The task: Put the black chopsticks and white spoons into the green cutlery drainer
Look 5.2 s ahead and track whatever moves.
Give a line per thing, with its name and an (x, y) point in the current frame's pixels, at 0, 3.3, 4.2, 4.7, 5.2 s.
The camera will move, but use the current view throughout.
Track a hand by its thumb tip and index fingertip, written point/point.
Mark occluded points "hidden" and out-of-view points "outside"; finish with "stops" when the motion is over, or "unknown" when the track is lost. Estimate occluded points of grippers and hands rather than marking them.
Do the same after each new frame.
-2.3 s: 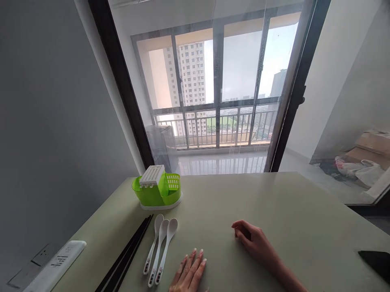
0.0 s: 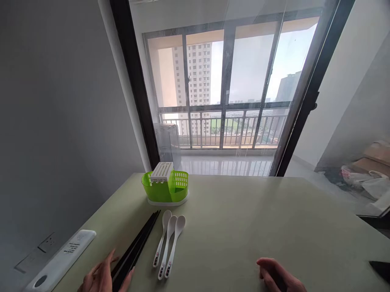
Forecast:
bunch of black chopsticks: hidden (231, 234) (217, 250) (217, 253) (219, 261)

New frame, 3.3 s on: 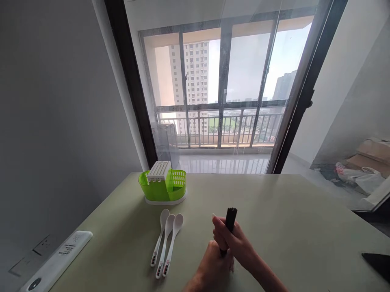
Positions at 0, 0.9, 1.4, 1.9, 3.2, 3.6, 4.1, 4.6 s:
bunch of black chopsticks: (228, 231) (213, 248) (212, 251) (220, 262) stops
white spoons: (167, 239) (167, 239) (167, 239) (167, 239) (167, 228) (167, 227) (170, 222) (221, 216)
left hand: (238, 253)/(232, 266) (217, 274)/(215, 253) (219, 273)/(214, 254) (206, 275)/(207, 250) (162, 237)/(162, 229) (162, 236)/(163, 230) (167, 233)/(169, 233) (221, 223)/(226, 231)
right hand: (214, 217)/(224, 235) (211, 224)/(212, 225) (213, 226)/(213, 216) (219, 222)/(218, 219) (218, 225)/(216, 227) (218, 225)/(216, 227) (217, 224)/(215, 227) (225, 217)/(218, 219)

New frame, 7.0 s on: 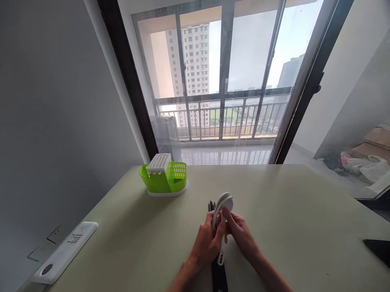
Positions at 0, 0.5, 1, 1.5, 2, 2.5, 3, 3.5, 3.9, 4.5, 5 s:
green cutlery drainer: (164, 178) (164, 178) (164, 178) (164, 178) (164, 178) (164, 178) (164, 178) (164, 178) (171, 174) (210, 172) (227, 177)
white spoons: (219, 216) (228, 220) (228, 222) (230, 225) (243, 232) (248, 237) (257, 238) (253, 242) (253, 245) stops
left hand: (226, 222)/(225, 219) (236, 240)/(230, 220) (236, 244)/(234, 222) (235, 231)/(236, 234) (249, 236)/(252, 241) (255, 239)/(254, 246) (225, 230)/(228, 222) (162, 180)/(162, 171) (174, 176)/(172, 164) (222, 179)/(221, 163) (230, 180)/(232, 168)
right hand: (225, 210)/(221, 225) (233, 208)/(231, 227) (234, 208)/(239, 231) (237, 201)/(232, 203) (246, 197)/(243, 207) (246, 196)/(246, 204) (242, 198)/(245, 204) (243, 210)/(242, 206) (243, 210)/(239, 209) (247, 206)/(243, 205) (251, 204)/(247, 205)

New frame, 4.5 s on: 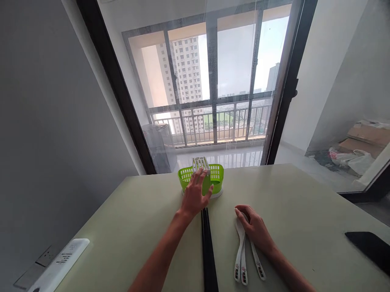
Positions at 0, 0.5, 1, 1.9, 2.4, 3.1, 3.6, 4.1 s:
green cutlery drainer: (202, 179) (216, 183) (209, 184) stops
left hand: (212, 186)/(210, 171) (218, 187)/(219, 175) (179, 205)/(178, 220) (185, 217)/(183, 229) stops
right hand: (237, 211)/(235, 210) (241, 208)/(239, 210) (249, 207)/(248, 209) (254, 210)/(255, 216) (239, 205)/(241, 212) (211, 235)/(214, 238) (210, 225)/(214, 231) (209, 227)/(213, 234)

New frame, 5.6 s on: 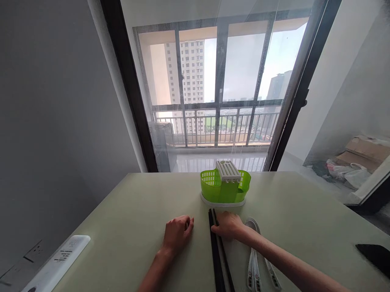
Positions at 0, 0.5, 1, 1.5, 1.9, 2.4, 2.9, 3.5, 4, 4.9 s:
pair of black chopsticks: (224, 252) (221, 246) (204, 220) (198, 206) (201, 211) (206, 208) (216, 163) (214, 169) (212, 166) (212, 166)
left hand: (193, 219)/(189, 231) (194, 219)/(190, 232) (200, 222)/(213, 228) (199, 215)/(203, 213) (205, 221)/(208, 216) (209, 224)/(212, 223) (205, 220)/(207, 223) (205, 221)/(207, 224) (205, 222)/(207, 225) (207, 224)/(209, 227)
right hand: (215, 228)/(219, 229) (217, 224)/(223, 233) (204, 200)/(214, 206) (196, 189)/(204, 196) (199, 198)/(208, 204) (204, 190)/(208, 195) (219, 140)/(223, 145) (213, 151)/(215, 150) (218, 219)/(218, 223) (208, 227)/(213, 231)

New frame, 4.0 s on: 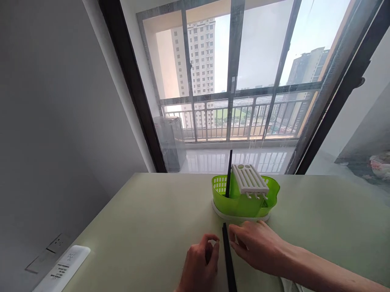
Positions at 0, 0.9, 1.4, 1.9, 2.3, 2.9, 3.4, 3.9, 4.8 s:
pair of black chopsticks: hidden (235, 265) (236, 264) (237, 262) (220, 235) (219, 232) (220, 235) (219, 236) (227, 172)
left hand: (219, 244)/(221, 244) (221, 246)/(223, 248) (223, 253)/(225, 252) (220, 243)/(219, 245) (216, 249)/(231, 258) (220, 246)/(223, 242) (222, 252)/(224, 247) (223, 254)/(222, 249) (211, 234)/(214, 242)
right hand: (236, 241)/(236, 247) (222, 243)/(228, 249) unknown

